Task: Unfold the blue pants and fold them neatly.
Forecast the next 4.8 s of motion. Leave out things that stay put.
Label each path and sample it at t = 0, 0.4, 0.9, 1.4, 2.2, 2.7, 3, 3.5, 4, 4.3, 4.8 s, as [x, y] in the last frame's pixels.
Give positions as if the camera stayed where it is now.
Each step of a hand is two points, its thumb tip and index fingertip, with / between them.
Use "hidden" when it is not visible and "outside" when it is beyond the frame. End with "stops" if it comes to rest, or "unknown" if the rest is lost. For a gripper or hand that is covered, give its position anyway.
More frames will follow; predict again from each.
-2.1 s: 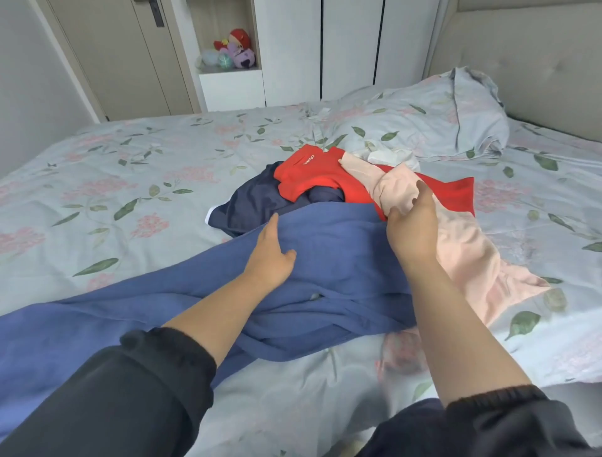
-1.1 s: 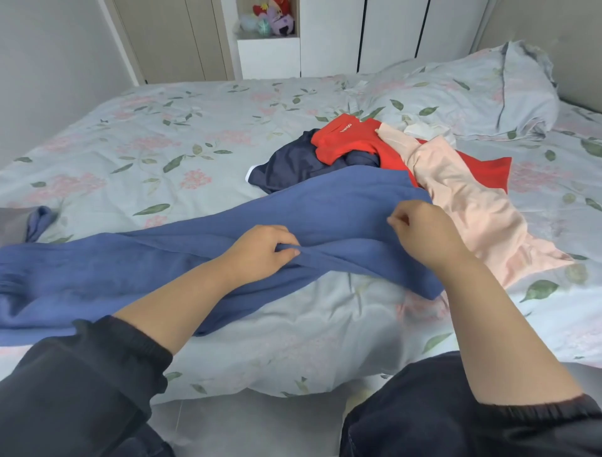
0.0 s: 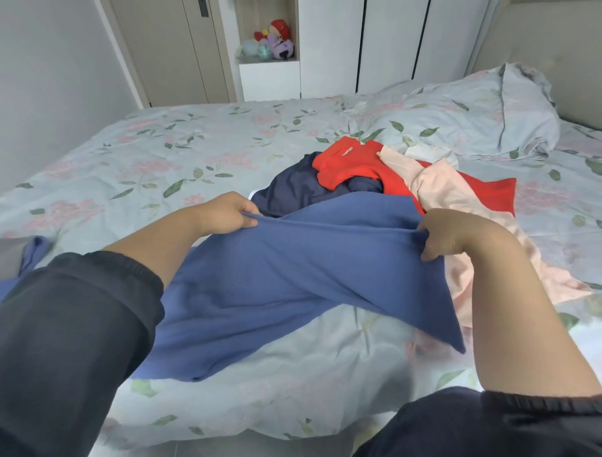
blue pants: [249, 287] [221, 268] [242, 275] [245, 274] [244, 274] [242, 274] [243, 273] [241, 273] [239, 276] [267, 293] [239, 288]
left hand: [254, 221]/[260, 229] [285, 235]/[289, 211] [334, 274]/[338, 243] [332, 268]/[333, 239] [330, 267]/[336, 245] [334, 275]/[337, 242] [334, 275]/[338, 242] [336, 276]/[341, 243] [330, 266]/[333, 240] [259, 275]/[260, 248] [112, 306]/[110, 284]
right hand: [428, 254]/[439, 243] [413, 199]/[425, 218] [441, 199]/[448, 214] [439, 241]/[449, 272] [450, 248]/[446, 236] [409, 218]/[419, 218] [411, 203]/[418, 211] [424, 201]/[420, 199] [446, 198]/[454, 178] [325, 253]/[332, 232] [231, 280]/[244, 257]

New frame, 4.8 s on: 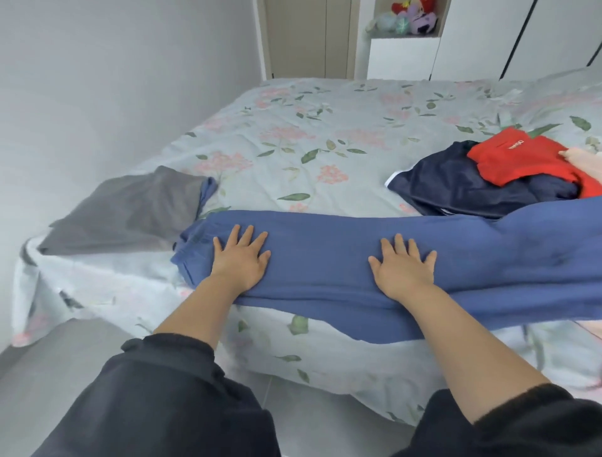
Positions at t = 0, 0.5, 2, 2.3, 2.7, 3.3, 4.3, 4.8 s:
blue pants: [376, 264] [378, 265] [444, 266] [439, 268] [442, 269] [403, 255] [462, 248] [504, 267]
left hand: [267, 249]/[264, 230] [188, 236]/[163, 243] [298, 255]/[278, 242] [307, 271]/[305, 250] [289, 269]/[284, 281] [278, 316]/[277, 320] [301, 248]/[301, 233] [407, 257]/[400, 269]
right hand: [372, 254]/[384, 236] [312, 255]/[320, 233] [370, 249]/[385, 211] [335, 270]/[346, 245] [352, 247]/[360, 249] [292, 237]/[288, 232] [362, 240]/[336, 223] [491, 250]/[494, 258]

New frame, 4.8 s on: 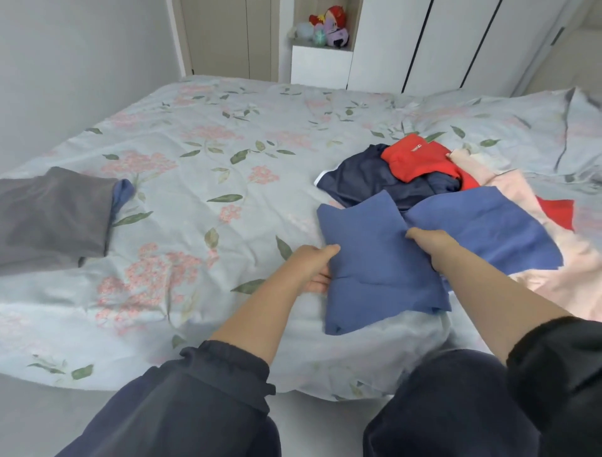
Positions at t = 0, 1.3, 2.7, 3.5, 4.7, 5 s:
blue pants: [414, 250] [267, 281] [299, 202] [291, 213] [290, 237] [288, 215]
left hand: [338, 249]/[333, 261] [210, 265]/[209, 267] [216, 103]/[218, 96] [224, 192]/[235, 184] [267, 220]/[261, 208] [253, 191]/[247, 187]
right hand: [404, 237]/[407, 243] [249, 235]/[239, 239] [345, 111]/[339, 108] [344, 180]/[335, 175] [313, 219]/[307, 197] [322, 192]/[326, 185]

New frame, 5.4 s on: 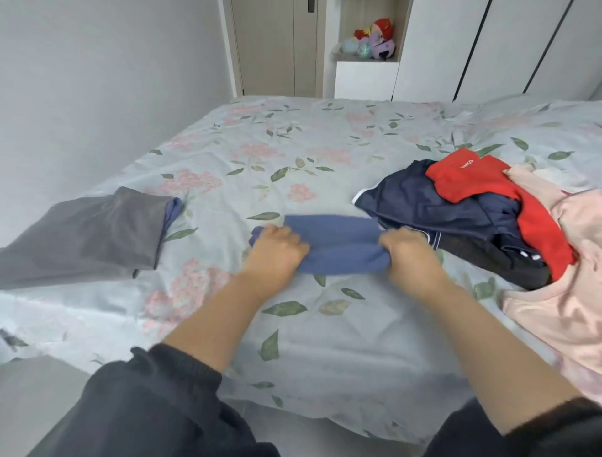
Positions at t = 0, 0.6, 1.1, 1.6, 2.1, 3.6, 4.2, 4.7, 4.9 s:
blue pants: [334, 245] [347, 280] [344, 283] [347, 281] [342, 285] [336, 260] [210, 226] [105, 195] [120, 235]
left hand: [283, 264]/[293, 258] [269, 248]/[251, 236] [255, 228]/[257, 209] [298, 237]/[285, 218] [322, 270]/[319, 244] [285, 288]/[299, 281] [103, 180]/[104, 179] outside [63, 269]/[71, 241]
right hand: [401, 262]/[391, 259] [412, 255]/[404, 240] [380, 255]/[391, 266] [396, 236]/[400, 252] [361, 264]/[361, 242] [397, 297]/[379, 286] [252, 168]/[253, 171] [121, 197]/[106, 185] [120, 282]/[123, 248]

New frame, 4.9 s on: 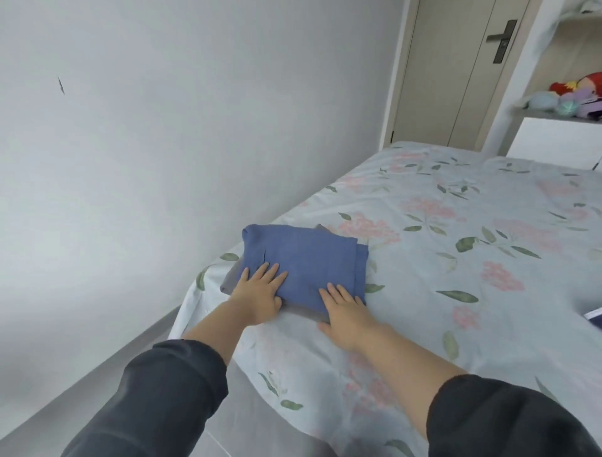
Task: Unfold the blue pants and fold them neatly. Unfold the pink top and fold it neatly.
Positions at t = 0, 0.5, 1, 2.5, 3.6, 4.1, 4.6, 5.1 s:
blue pants: [303, 264] [288, 255] stops
pink top with cartoon print: outside outside outside outside outside outside [596, 420] outside
left hand: [278, 293]/[285, 268] [395, 316]/[398, 282] outside outside [495, 350]/[506, 363] [432, 329]/[416, 310] [492, 361]/[468, 345] [587, 406]/[571, 370]
right hand: [318, 321]/[322, 287] [422, 323]/[428, 291] outside outside [582, 389]/outside outside outside outside

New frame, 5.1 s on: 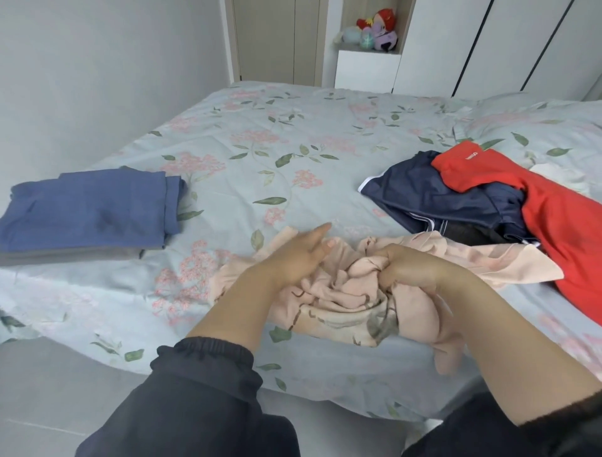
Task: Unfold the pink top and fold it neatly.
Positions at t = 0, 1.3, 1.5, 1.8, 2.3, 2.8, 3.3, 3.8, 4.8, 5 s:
pink top with cartoon print: [353, 287] [361, 284] [356, 293] [341, 359] [294, 307] [320, 289] [326, 279] [319, 305] stops
left hand: [332, 242]/[330, 224] [324, 284]/[329, 246] [322, 281]/[324, 266] [311, 303]/[314, 308] [229, 174]/[256, 207] [210, 138]/[229, 137] [202, 137]/[182, 152] [299, 250]/[296, 225] [351, 263]/[347, 237] [364, 279]/[360, 252]
right hand: [383, 290]/[365, 290] [395, 263]/[380, 250] [388, 281]/[377, 284] [353, 355]/[343, 358] [368, 212]/[342, 208] [448, 104]/[415, 116] [473, 138]/[474, 156] [378, 255]/[386, 241] [464, 243]/[460, 253] [494, 254]/[488, 266]

